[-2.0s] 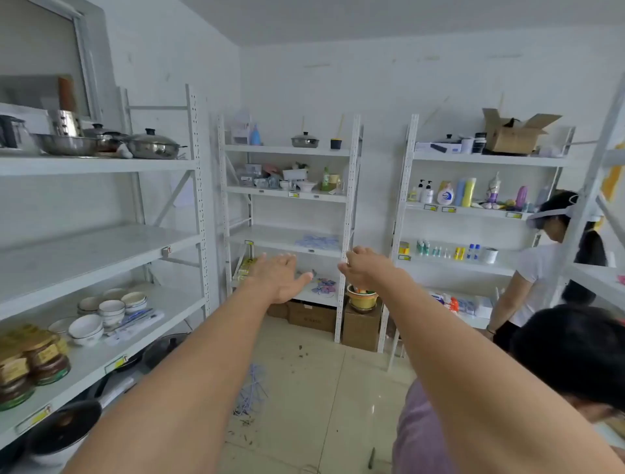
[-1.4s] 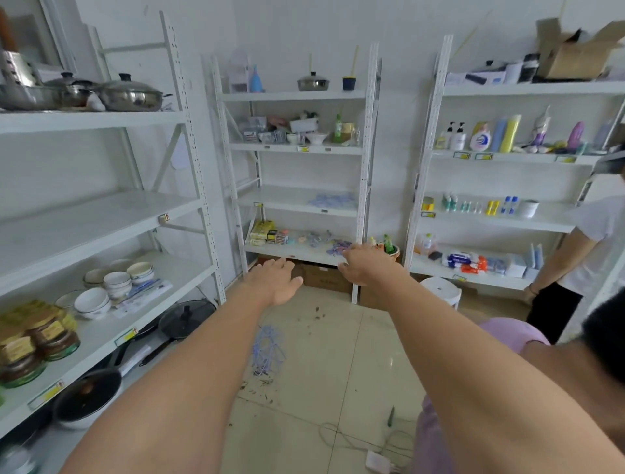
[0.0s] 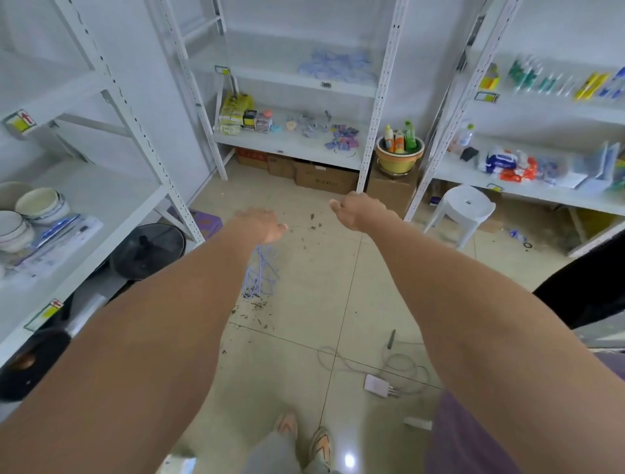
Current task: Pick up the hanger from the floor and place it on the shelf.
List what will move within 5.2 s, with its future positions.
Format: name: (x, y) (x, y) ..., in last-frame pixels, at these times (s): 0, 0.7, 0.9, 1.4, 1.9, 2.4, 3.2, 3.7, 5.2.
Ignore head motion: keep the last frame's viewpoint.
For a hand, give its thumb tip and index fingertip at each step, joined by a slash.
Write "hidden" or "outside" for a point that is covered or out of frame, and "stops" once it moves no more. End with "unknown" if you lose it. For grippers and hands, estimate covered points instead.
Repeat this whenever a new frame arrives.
left hand: (284, 222)/(269, 211) (325, 176)/(318, 170) (338, 165)/(330, 162) (344, 164)/(337, 164) (347, 150)/(341, 151) (314, 145)/(308, 149) (268, 194)/(264, 202) (268, 249)/(265, 256) (245, 239)/(246, 238)
right hand: (335, 199)/(347, 205) (362, 163)/(372, 177) (368, 153)/(377, 165) (372, 153)/(378, 162) (367, 144)/(373, 148) (349, 143)/(348, 145) (276, 178)/(272, 184) (264, 231)/(263, 234) (249, 231)/(256, 233)

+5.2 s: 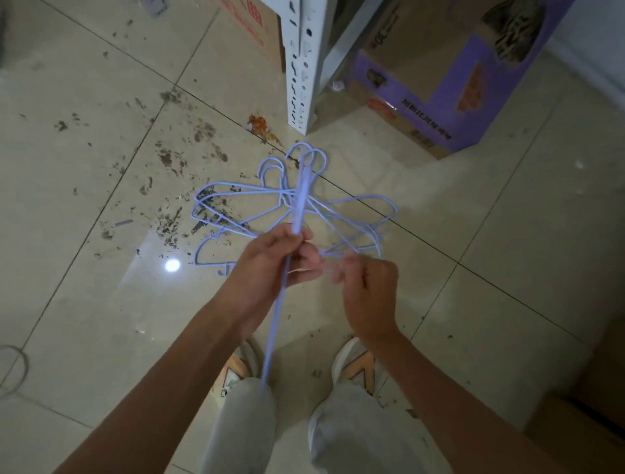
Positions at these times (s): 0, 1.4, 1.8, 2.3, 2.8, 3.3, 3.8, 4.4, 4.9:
light blue wire hanger: (291, 244) outside outside outside outside outside outside hidden hidden
light blue wire hanger: (303, 225) (387, 361) (318, 418) (257, 415) (253, 464) (280, 345) (260, 312) outside hidden
left hand: (302, 232)/(313, 236) (123, 445)/(195, 439) (336, 448)/(348, 431) outside/(289, 465) (164, 457)/(207, 440) (20, 430)/(71, 405) (52, 462)/(99, 426) unknown
right hand: (352, 248)/(338, 277) (480, 383)/(436, 436) (349, 460)/(306, 467) outside/(286, 409) outside (330, 372)/(311, 344) (281, 365)/(298, 296) unknown

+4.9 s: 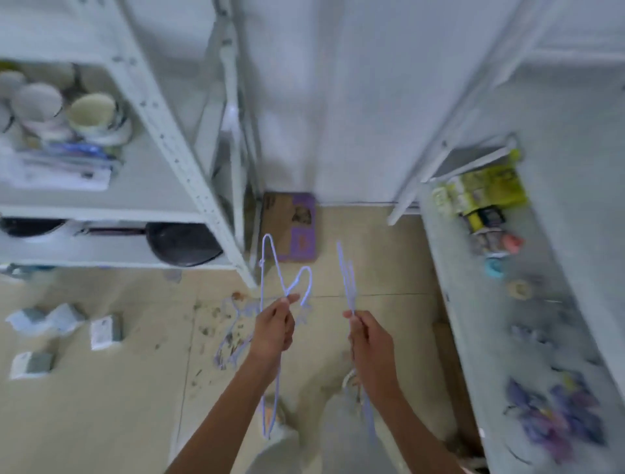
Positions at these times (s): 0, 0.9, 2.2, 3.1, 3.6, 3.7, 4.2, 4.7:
light blue wire hanger: (274, 318) outside outside hidden hidden hidden hidden hidden
light blue wire hanger: (355, 323) outside outside hidden hidden hidden hidden hidden
light blue wire hanger: (252, 327) (252, 327) (252, 327) (252, 327) (252, 327) (252, 327) (240, 319) (232, 332)
left hand: (285, 300)/(300, 300) outside outside (271, 377)/(254, 361) (244, 363)/(240, 355) (248, 354)/(245, 347) (262, 341)/(265, 342) (243, 340)/(248, 339)
right hand: (357, 318)/(346, 317) outside outside (320, 326)/(315, 311) (281, 329)/(282, 323) (277, 324)/(279, 321) (264, 307)/(263, 306) (264, 325)/(266, 325)

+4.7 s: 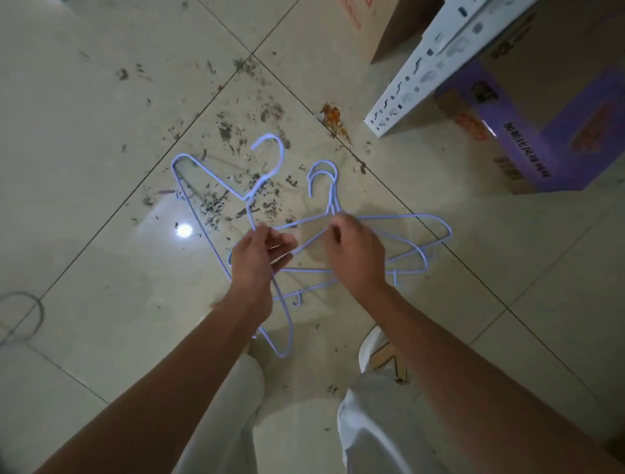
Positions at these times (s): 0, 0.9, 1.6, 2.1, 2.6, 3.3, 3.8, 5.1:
light blue wire hanger: (239, 239) (172, 261) hidden hidden hidden hidden hidden hidden
light blue wire hanger: (327, 246) (299, 277) hidden hidden hidden hidden hidden hidden
left hand: (267, 226)/(279, 237) (159, 252)/(188, 280) unknown
right hand: (331, 230)/(333, 235) (317, 285)/(322, 283) unknown

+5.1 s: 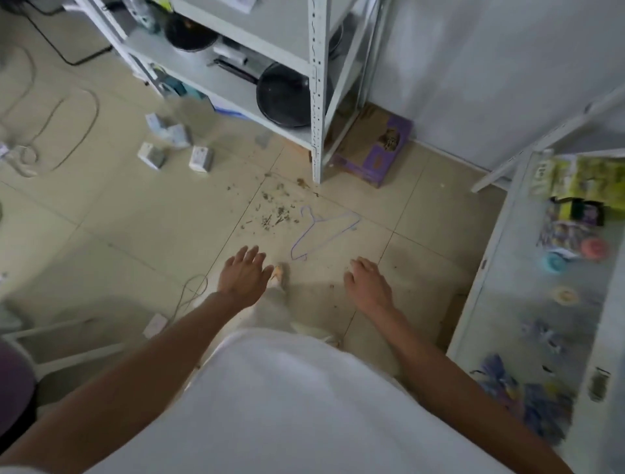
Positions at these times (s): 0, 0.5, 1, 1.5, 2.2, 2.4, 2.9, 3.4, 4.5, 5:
light blue wire hanger: (322, 233) (322, 233) (322, 233) (328, 241) (393, 168) (497, 212) outside outside outside hidden
left hand: (270, 265)/(263, 254) (292, 229)/(287, 227) (300, 243)/(294, 241) (295, 250)/(293, 249) (367, 164)/(377, 172) (474, 171)/(478, 185) outside outside outside outside
right hand: (350, 271)/(353, 260) (339, 229)/(338, 225) (330, 221)/(327, 216) (332, 229)/(332, 229) (423, 177)/(413, 185) (514, 246)/(497, 243) outside outside outside outside

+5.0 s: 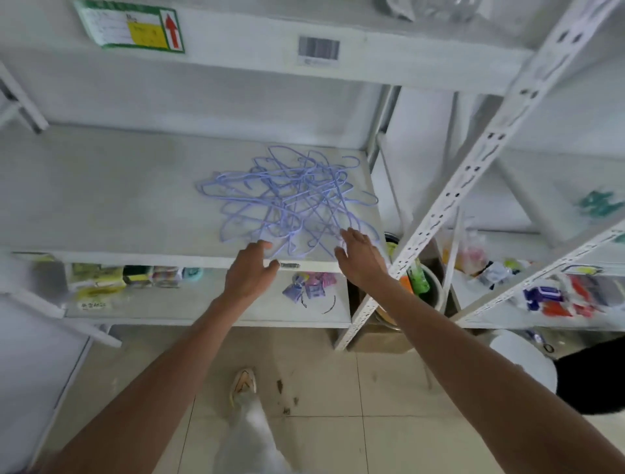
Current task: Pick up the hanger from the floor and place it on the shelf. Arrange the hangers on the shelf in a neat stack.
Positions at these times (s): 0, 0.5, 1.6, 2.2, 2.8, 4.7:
light blue wire hanger: hidden hidden (282, 208) (271, 209) (213, 230) (51, 275)
light blue wire hanger: hidden hidden hidden hidden (307, 194) (297, 183)
left hand: (274, 263)/(269, 248) (274, 299)/(270, 274) (302, 228)/(295, 217) (265, 173)/(276, 180) (204, 199)/(212, 213) (36, 219)/(72, 232)
right hand: (339, 247)/(342, 230) (350, 270)/(348, 253) (335, 202)/(337, 204) (281, 219)/(289, 232) (289, 200)/(285, 188) (302, 155)/(300, 153)

